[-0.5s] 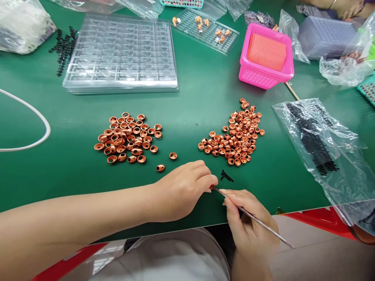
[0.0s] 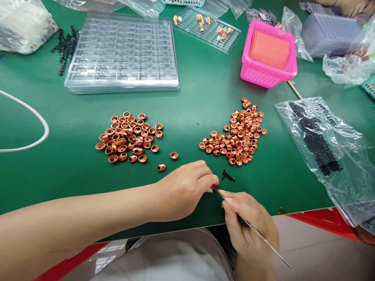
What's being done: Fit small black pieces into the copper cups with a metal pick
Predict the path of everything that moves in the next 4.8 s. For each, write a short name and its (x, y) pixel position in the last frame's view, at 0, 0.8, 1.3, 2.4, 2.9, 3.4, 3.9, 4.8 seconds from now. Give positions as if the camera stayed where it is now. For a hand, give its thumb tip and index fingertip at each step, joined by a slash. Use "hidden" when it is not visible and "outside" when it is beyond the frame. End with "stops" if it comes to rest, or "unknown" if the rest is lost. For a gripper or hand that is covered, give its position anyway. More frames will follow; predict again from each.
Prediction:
metal tweezers: (254, 229) (261, 226) (261, 226) (261, 223) (258, 227) (264, 225) (268, 225) (269, 228)
left hand: (211, 184)/(215, 189) (213, 185)/(219, 187) (213, 185)/(219, 188) (211, 186)/(216, 192) (212, 187)/(216, 192) (214, 188)/(222, 191) stops
right hand: (227, 207)/(226, 203) (232, 206)/(236, 204) (231, 206)/(234, 202) (233, 206)/(233, 202) (229, 207)/(229, 204) (235, 206)/(239, 204) (239, 207)/(247, 205) (237, 208)/(246, 207)

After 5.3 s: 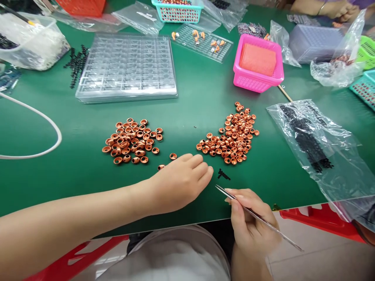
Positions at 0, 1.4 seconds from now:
metal tweezers: (259, 218) (275, 195)
left hand: (204, 177)/(207, 176) (210, 204)/(213, 207)
right hand: (233, 202)/(239, 200) (255, 181)/(256, 181)

